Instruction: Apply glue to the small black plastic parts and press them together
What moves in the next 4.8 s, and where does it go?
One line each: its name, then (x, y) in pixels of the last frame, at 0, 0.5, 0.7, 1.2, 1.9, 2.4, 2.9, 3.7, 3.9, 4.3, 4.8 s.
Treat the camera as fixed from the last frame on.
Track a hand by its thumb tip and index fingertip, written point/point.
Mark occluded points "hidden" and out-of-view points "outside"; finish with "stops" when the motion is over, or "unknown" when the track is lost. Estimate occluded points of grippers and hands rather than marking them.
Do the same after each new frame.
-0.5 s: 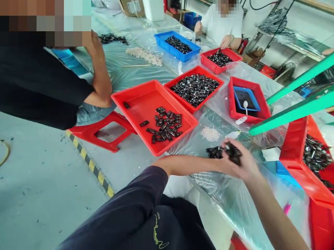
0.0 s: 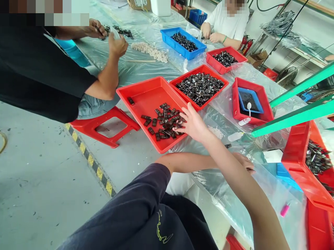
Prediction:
small black plastic part: hidden hidden hidden hidden (267, 161) (254, 158) (252, 157) (251, 158) (251, 161) stops
left hand: (254, 172)/(243, 172) (253, 151)/(244, 156) (250, 139)/(242, 146) (253, 141)/(241, 146) (239, 159)/(241, 159) (238, 158)/(236, 159) (251, 151)/(248, 152) (250, 156)/(247, 155) (252, 162)/(248, 159) (249, 159)/(248, 161) (251, 158)/(251, 158)
right hand: (188, 100)/(179, 105) (237, 170)/(236, 170) (231, 168)/(233, 160) (223, 166)/(225, 162) (265, 163)/(259, 163) (254, 158)/(248, 158) (251, 158)/(246, 156) (250, 160)/(244, 158) (247, 160)/(242, 160) (244, 160)/(241, 162) (245, 159)/(250, 169)

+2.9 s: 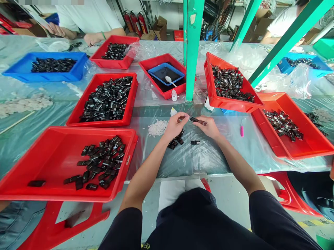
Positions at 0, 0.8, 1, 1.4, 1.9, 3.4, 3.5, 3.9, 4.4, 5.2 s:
small black plastic part: (194, 119) (194, 122) (195, 123) (196, 126) (197, 124) (195, 121) (195, 121) (196, 123) (198, 129) (199, 137)
left hand: (188, 117)/(189, 118) (190, 121)/(190, 121) (194, 125)/(193, 124) (192, 125)/(193, 125) (193, 121)/(195, 121) (191, 119)/(192, 120) (192, 119)/(193, 120) (193, 122)/(194, 122) (188, 117)/(189, 118) (186, 117)/(188, 119)
right hand: (192, 122)/(193, 122) (193, 125)/(192, 125) (192, 125)/(193, 128) (192, 127)/(194, 129) (193, 126)/(201, 129) (192, 124)/(196, 128) (192, 124)/(197, 129) (190, 127)/(192, 127) (191, 122)/(196, 129) (193, 143)/(195, 141)

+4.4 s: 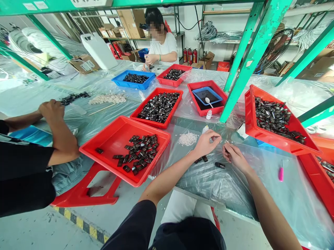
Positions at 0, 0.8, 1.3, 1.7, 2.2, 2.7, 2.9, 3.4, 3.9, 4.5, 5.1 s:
small black plastic part: (228, 152) (226, 161) (233, 149) (239, 147) (237, 148) (235, 150) (235, 150) (234, 150) (233, 150) (229, 149) (233, 150)
small black plastic part: (220, 165) (219, 164) (227, 147) (233, 143) (230, 144) (228, 145) (228, 145) (227, 145) (226, 145) (223, 145) (226, 146)
left hand: (220, 138)/(221, 139) (218, 137)/(219, 139) (218, 138)/(218, 139) (217, 143)/(218, 142) (217, 143)/(217, 144) (226, 143)/(225, 142) (227, 144)/(225, 143) (226, 143)/(224, 142) stops
right hand: (224, 144)/(225, 152) (218, 165)/(220, 164) (225, 149)/(228, 152) (231, 143)/(233, 146) (227, 144)/(229, 146) (225, 146)/(226, 147) (225, 146)/(226, 147) (226, 145)/(226, 147) (225, 146)/(225, 148) stops

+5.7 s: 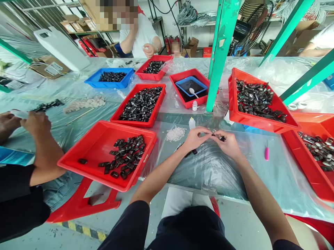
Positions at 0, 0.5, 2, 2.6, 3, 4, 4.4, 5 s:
small black plastic part: (222, 138) (224, 138) (210, 144) stops
small black plastic part: (214, 135) (216, 134) (207, 148) stops
left hand: (212, 134)/(212, 135) (212, 133)/(213, 134) (193, 121)/(193, 122) (194, 122)/(194, 119) (196, 120)/(193, 118) (161, 84)/(157, 87) (149, 66)/(148, 70) (154, 68)/(153, 68)
right hand: (210, 136)/(212, 138) (211, 135)/(213, 137) (190, 125)/(191, 123) (189, 125)/(190, 122) (189, 125)/(191, 124) (178, 106)/(182, 101) (158, 67)/(159, 71) (161, 63)/(158, 71)

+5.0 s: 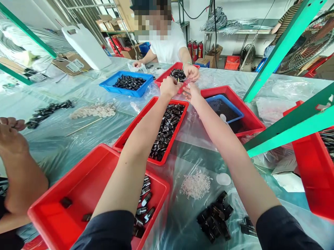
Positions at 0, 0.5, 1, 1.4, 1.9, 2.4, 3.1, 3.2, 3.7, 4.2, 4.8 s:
translucent glue bottle with yellow tip: (223, 179) (223, 179) (223, 179) (223, 179) (225, 179) (224, 175) (227, 178) (227, 177) (251, 193) outside outside
left hand: (181, 84)/(178, 83) (184, 83)/(180, 83) (209, 98)/(205, 106) (276, 209)/(258, 188) (237, 189)/(230, 180) (237, 192)/(236, 183) (238, 193)/(239, 176) (237, 191)/(232, 174) (286, 217)/(254, 195) unknown
right hand: (191, 79)/(184, 87) (199, 83)/(193, 92) (216, 101)/(205, 114) (288, 199)/(248, 197) (230, 186)/(229, 174) (224, 184)/(225, 173) (224, 183)/(224, 173) (225, 183)/(224, 173) (236, 195)/(234, 189) outside outside

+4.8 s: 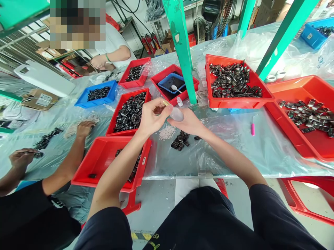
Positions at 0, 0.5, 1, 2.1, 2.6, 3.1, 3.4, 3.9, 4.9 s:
translucent glue bottle with yellow tip: (176, 114) (181, 135) (187, 164) (174, 184) (169, 168) (160, 180) (154, 183) (152, 178) (163, 166)
left hand: (177, 107)/(170, 113) (187, 132)/(165, 138) (191, 161)/(171, 163) (168, 182)/(167, 182) (162, 163)/(161, 165) (150, 181)/(156, 174) (141, 185)/(153, 175) (141, 176)/(149, 172) (153, 166)/(155, 164)
right hand: (168, 120)/(177, 120) (173, 149)/(183, 147) (189, 183)/(191, 172) (192, 198)/(190, 188) (164, 176)/(175, 169) (169, 195)/(176, 182) (169, 202)/(173, 185) (154, 199)/(168, 182) (157, 186)/(173, 172)

